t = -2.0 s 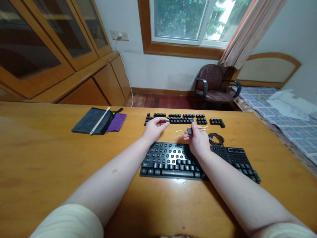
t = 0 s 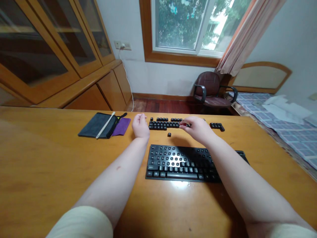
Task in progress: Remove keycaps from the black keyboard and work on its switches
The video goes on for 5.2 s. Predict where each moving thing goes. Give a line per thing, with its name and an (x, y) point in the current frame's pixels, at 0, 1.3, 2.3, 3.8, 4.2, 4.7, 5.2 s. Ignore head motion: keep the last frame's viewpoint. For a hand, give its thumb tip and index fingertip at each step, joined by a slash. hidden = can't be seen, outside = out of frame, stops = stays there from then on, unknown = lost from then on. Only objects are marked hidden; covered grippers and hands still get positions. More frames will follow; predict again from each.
wire keycap puller with black grip: (187, 124) (169, 131) (171, 129) (171, 126) (171, 126) (177, 121) (178, 122)
black keycap: (169, 135) (168, 133) (168, 130) stops
right hand: (181, 127)/(180, 128) (168, 137)/(169, 132) (170, 132)/(170, 132) (170, 128)/(170, 129) (169, 128)/(170, 129) (175, 121)/(175, 124) (175, 121)/(175, 125)

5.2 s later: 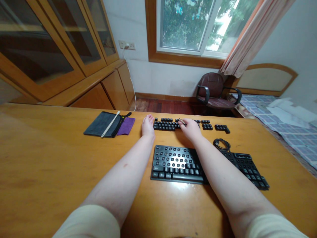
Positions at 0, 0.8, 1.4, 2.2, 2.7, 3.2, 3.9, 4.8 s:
wire keycap puller with black grip: (183, 122) (177, 126) (177, 127) (177, 126) (177, 126) (175, 130) hidden (178, 127)
right hand: (180, 122)/(180, 125) (175, 129)/(174, 128) (174, 130)/(174, 130) (175, 130)/(174, 130) (174, 130)/(174, 130) (174, 132)/(172, 133) unknown

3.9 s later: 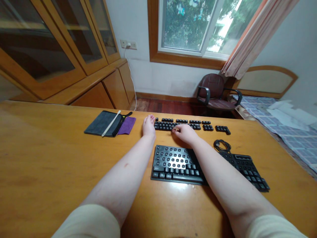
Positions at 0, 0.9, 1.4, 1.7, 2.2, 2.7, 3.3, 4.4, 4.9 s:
wire keycap puller with black grip: hidden (178, 127) (209, 113) (207, 149) (192, 152) (195, 162) (201, 146) (196, 151) (193, 155)
black keycap: hidden hidden hidden hidden hidden hidden (183, 156) (178, 149) (177, 148)
left hand: (148, 116)/(152, 115) (148, 116)/(152, 115) (152, 114)/(155, 112) (195, 168)/(189, 146) (191, 179)/(188, 155) (188, 173)/(187, 153) (186, 162)/(186, 150) (181, 152)/(180, 146) (178, 151)/(180, 145)

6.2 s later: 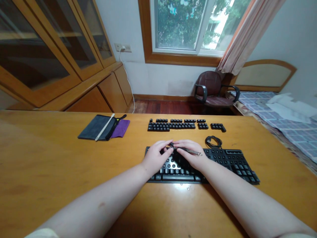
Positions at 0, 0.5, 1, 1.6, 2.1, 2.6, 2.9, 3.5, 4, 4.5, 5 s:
wire keycap puller with black grip: (188, 150) (194, 149) (185, 152) (176, 127) (175, 127) (175, 127) (175, 127) (176, 126) (175, 126) (175, 127) (195, 110)
black keycap: (171, 145) (169, 143) (174, 150) (173, 133) (172, 131) stops
left hand: (171, 149)/(173, 142) (168, 144)/(169, 139) (171, 148)/(173, 141) stops
right hand: (178, 151)/(173, 148) (186, 148)/(178, 145) (177, 153)/(174, 148) (175, 133)/(175, 130) (174, 134)/(174, 131) (173, 132)/(174, 130) (173, 131)/(173, 129) (172, 128)/(173, 128) (173, 130)/(173, 129) (173, 130)/(173, 130) (187, 111)/(183, 119)

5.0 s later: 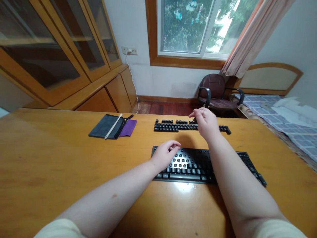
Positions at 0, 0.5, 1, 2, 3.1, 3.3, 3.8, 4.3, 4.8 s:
wire keycap puller with black grip: (202, 111) (195, 147) (190, 160) (197, 144) (194, 146) (194, 146) (195, 145) (197, 146) (191, 150)
black keycap: hidden hidden hidden (182, 153) (182, 153) (183, 154) (182, 155) (178, 147) (180, 149)
left hand: (178, 148)/(180, 146) (179, 149)/(181, 147) (181, 157)/(184, 148) (183, 158)/(184, 149) (181, 156)/(183, 150) (182, 157)/(186, 153) (182, 157)/(186, 156) (178, 150)/(178, 146) (181, 151)/(180, 148)
right hand: (195, 112)/(190, 119) (188, 147)/(188, 157) (181, 165)/(187, 168) (188, 145)/(186, 149) (185, 147)/(184, 150) (185, 147)/(184, 151) (186, 146)/(184, 150) (192, 142)/(186, 142) (184, 152)/(181, 150)

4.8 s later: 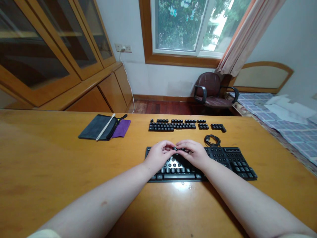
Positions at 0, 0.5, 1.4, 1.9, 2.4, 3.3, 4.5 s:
wire keycap puller with black grip: (186, 150) (185, 151) (184, 151) (203, 120) (179, 130) (178, 128) (179, 127)
black keycap: (175, 149) (175, 149) (175, 149) (190, 122) (177, 133) (175, 130) (175, 130)
right hand: (179, 152)/(176, 150) (178, 153)/(176, 150) (178, 152)/(174, 149) (191, 124)/(190, 119) (179, 134)/(178, 133) (178, 131)/(177, 130) (177, 131)/(176, 130)

